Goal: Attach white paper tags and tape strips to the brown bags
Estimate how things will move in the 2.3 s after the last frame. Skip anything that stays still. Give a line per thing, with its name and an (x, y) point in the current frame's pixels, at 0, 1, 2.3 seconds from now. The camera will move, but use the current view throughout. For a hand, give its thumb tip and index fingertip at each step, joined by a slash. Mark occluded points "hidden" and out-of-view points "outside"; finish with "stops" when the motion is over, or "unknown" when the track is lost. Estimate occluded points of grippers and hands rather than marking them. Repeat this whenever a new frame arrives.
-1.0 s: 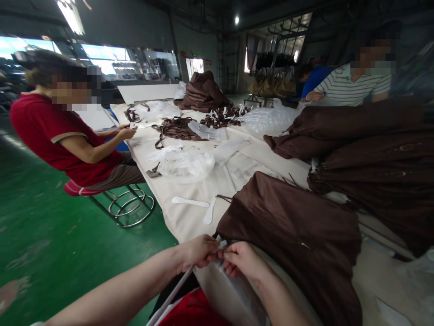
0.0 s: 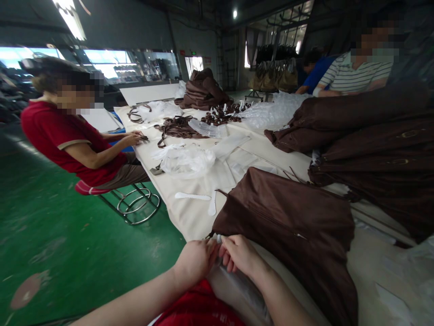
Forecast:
brown leather bag: (292, 231) (290, 231) (279, 222)
left hand: (217, 248)/(214, 253) (216, 240)/(215, 251) (199, 205)/(200, 223)
right hand: (221, 237)/(221, 255) (218, 242)/(219, 251) (222, 237)/(230, 243)

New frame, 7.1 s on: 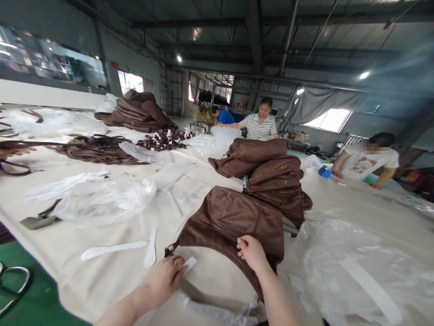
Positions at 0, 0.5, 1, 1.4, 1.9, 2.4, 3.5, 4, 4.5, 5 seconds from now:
brown leather bag: (237, 226) (232, 229) (235, 229) (236, 226) (235, 225) (237, 227) (237, 231) (237, 232) (235, 232) (232, 234)
long translucent white strip: (182, 270) (177, 277) (187, 274) (186, 287) (165, 308) (177, 307) (181, 313) (176, 306) (188, 299) (191, 303)
left hand: (186, 264)/(183, 276) (199, 249)/(199, 255) (214, 249)/(211, 257) (215, 258)/(201, 272) (199, 262)/(187, 267) (207, 277)/(199, 285) (210, 278)/(204, 286) (214, 269)/(200, 283) (218, 266)/(201, 278) (228, 268)/(214, 283)
right hand: (239, 238)/(237, 244) (228, 250)/(229, 259) (224, 245)/(220, 262) (239, 240)/(233, 242) (238, 247)/(236, 243) (239, 239)/(236, 241) (227, 246)/(225, 249) (231, 242)/(221, 252) (221, 254)/(226, 273) (244, 253)/(237, 239)

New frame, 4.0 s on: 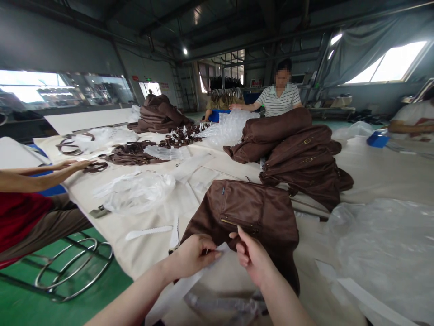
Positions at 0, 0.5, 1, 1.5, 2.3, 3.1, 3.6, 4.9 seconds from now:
long translucent white strip: (186, 283) (201, 278) (202, 281) (210, 268) (231, 254) (252, 231) (255, 231) hidden
left hand: (222, 253)/(210, 265) (227, 250)/(212, 260) (238, 252)/(226, 265) (241, 243)/(231, 253) (252, 230)/(245, 241) (249, 229)/(249, 232) (251, 241)/(254, 236) unknown
right hand: (239, 228)/(232, 237) (233, 239)/(239, 257) (260, 238)/(251, 224) (258, 238)/(248, 226) (263, 235)/(257, 228) (255, 230)/(253, 238) (257, 227)/(255, 237) unknown

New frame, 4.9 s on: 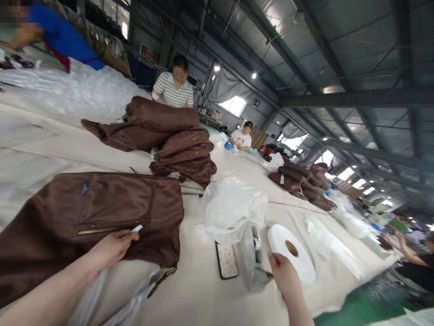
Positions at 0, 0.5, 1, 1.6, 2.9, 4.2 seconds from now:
long translucent white strip: hidden hidden hidden (91, 295) (93, 301) (135, 240)
right hand: (269, 254)/(268, 259) (274, 276)/(272, 281) (273, 254)/(271, 251) (137, 229)/(136, 238) (133, 246)/(133, 253) (136, 247)/(135, 251)

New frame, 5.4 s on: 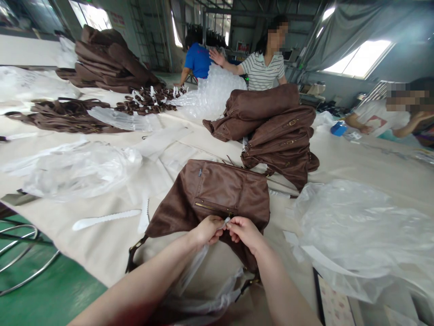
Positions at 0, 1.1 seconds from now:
long translucent white strip: (198, 261) (195, 243)
left hand: (227, 222)/(223, 227) (145, 190)/(148, 203)
right hand: (225, 224)/(227, 229) (227, 237)/(233, 207)

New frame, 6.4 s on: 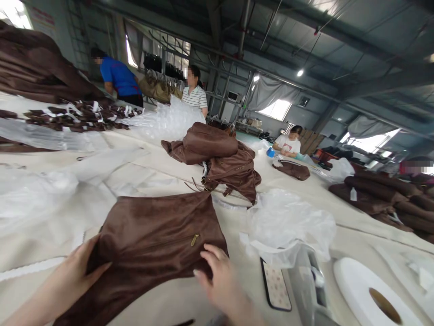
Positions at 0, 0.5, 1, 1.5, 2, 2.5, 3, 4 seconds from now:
brown leather bag: (155, 243) (165, 233) (165, 233) (165, 233) (161, 230) stops
small white paper tag: (245, 241) (244, 234) (233, 230) (159, 256) (165, 241) (165, 242) (164, 243) (162, 245)
left hand: (110, 258)/(107, 236) (165, 220)/(165, 205) (166, 237)/(172, 230) (171, 246)/(171, 259) (169, 236)/(168, 249) (168, 235)/(166, 251) unknown
right hand: (202, 272)/(202, 254) (250, 241)/(243, 239) (241, 235)/(238, 230) (190, 256)/(183, 247) (192, 240)/(193, 243) (191, 244)/(189, 246) (190, 243)/(188, 239) (190, 243)/(189, 245)

